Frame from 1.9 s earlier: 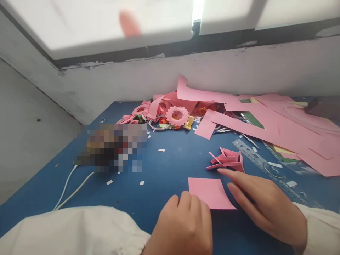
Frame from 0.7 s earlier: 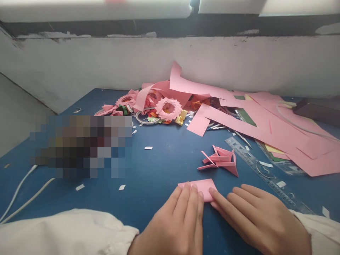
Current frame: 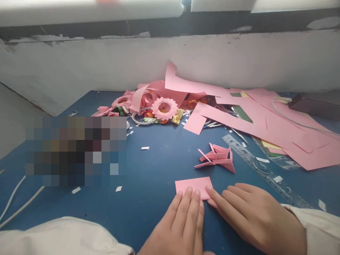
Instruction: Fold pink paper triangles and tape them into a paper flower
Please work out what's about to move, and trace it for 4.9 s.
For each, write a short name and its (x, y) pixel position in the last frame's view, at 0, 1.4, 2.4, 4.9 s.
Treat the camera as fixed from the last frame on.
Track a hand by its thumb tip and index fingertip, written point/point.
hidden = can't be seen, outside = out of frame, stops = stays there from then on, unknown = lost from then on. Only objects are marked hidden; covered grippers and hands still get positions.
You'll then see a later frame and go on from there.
small pink paper square: (194, 189) (196, 190) (213, 197) (206, 191)
left hand: (217, 244)/(203, 206) (208, 233)/(203, 202) (197, 205)/(202, 186) (123, 141)/(115, 137)
right hand: (223, 206)/(207, 196) (216, 215)/(206, 201) (218, 194)/(213, 183) (223, 197)/(218, 203)

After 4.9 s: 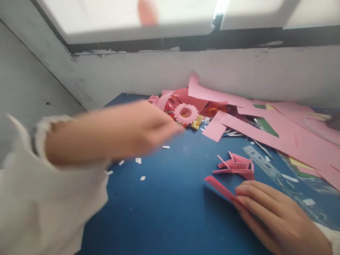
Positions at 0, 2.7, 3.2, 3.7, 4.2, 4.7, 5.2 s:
small pink paper square: (225, 193) (214, 183) (214, 183) (214, 183) (224, 181) (221, 184) (225, 196)
right hand: (244, 201)/(238, 205) (241, 205)/(234, 211) (239, 209)/(226, 199) (230, 214)/(211, 197) (239, 196)/(225, 184) (238, 207)/(246, 223) (241, 214)/(252, 234)

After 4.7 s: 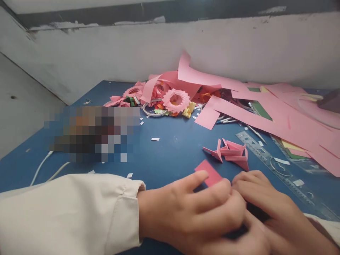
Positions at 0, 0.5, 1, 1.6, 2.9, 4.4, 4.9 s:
small pink paper square: (214, 179) (218, 190) (210, 187) (214, 186) (212, 187) (221, 187) (218, 193)
left hand: (232, 225)/(243, 215) (219, 225)/(222, 219) (214, 211)/(207, 216) (218, 224)/(222, 211) (210, 228)/(212, 207) (217, 208)/(218, 193) (215, 231)/(218, 214)
right hand: (232, 202)/(240, 217) (234, 206)/(245, 226) (245, 216)/(222, 211) (227, 187)/(228, 193) (227, 199)/(224, 196) (249, 196)/(246, 205) (232, 182)/(232, 183)

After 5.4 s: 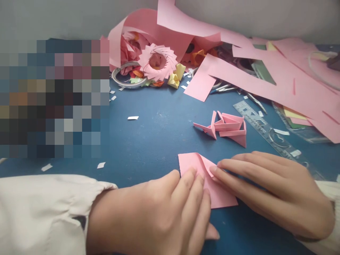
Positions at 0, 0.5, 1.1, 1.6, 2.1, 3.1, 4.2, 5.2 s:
left hand: (208, 222)/(207, 198) (204, 215)/(204, 198) (203, 215)/(205, 200) (204, 214)/(201, 204) (204, 215)/(199, 205) (181, 159)/(173, 169) (201, 198)/(205, 174) (207, 204)/(206, 178)
right hand: (236, 182)/(217, 174) (228, 177)/(214, 175) (223, 177)/(215, 177) (217, 186)/(210, 171) (216, 181)/(201, 160) (223, 171)/(211, 169) (221, 171)/(210, 163) (222, 172)/(226, 188)

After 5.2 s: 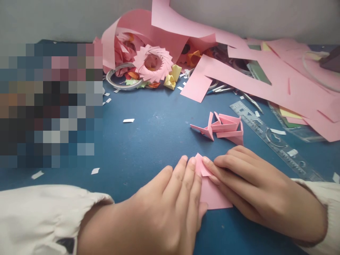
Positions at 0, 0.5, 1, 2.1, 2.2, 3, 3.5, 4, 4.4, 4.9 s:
left hand: (205, 209)/(204, 182) (199, 204)/(201, 185) (195, 203)/(201, 185) (200, 213)/(207, 183) (198, 212)/(207, 184) (200, 212)/(205, 183) (197, 207)/(206, 181) (189, 168)/(196, 166) (186, 179)/(193, 176) (187, 185)/(192, 183)
right hand: (220, 175)/(225, 191) (233, 192)/(221, 192) (235, 207)/(220, 201) (220, 192)/(219, 196) (217, 191)/(227, 201) (212, 179)/(200, 160) (221, 189)/(238, 207) (220, 193)/(203, 177) (224, 194)/(207, 180) (217, 194)/(204, 183)

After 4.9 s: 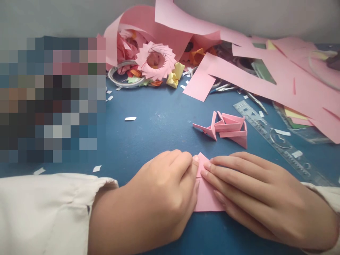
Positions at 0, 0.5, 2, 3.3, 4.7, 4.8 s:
small pink paper square: (205, 185) (205, 185) (203, 176) stops
left hand: (189, 185)/(194, 183) (192, 186)/(192, 183) (195, 220)/(200, 200) (193, 218)/(205, 198) (199, 202)/(187, 210) (195, 198)/(185, 211)
right hand: (220, 195)/(206, 183) (217, 200)/(206, 186) (218, 185)/(213, 183) (225, 193)/(217, 196) (217, 188)/(218, 179) (219, 183)/(215, 178)

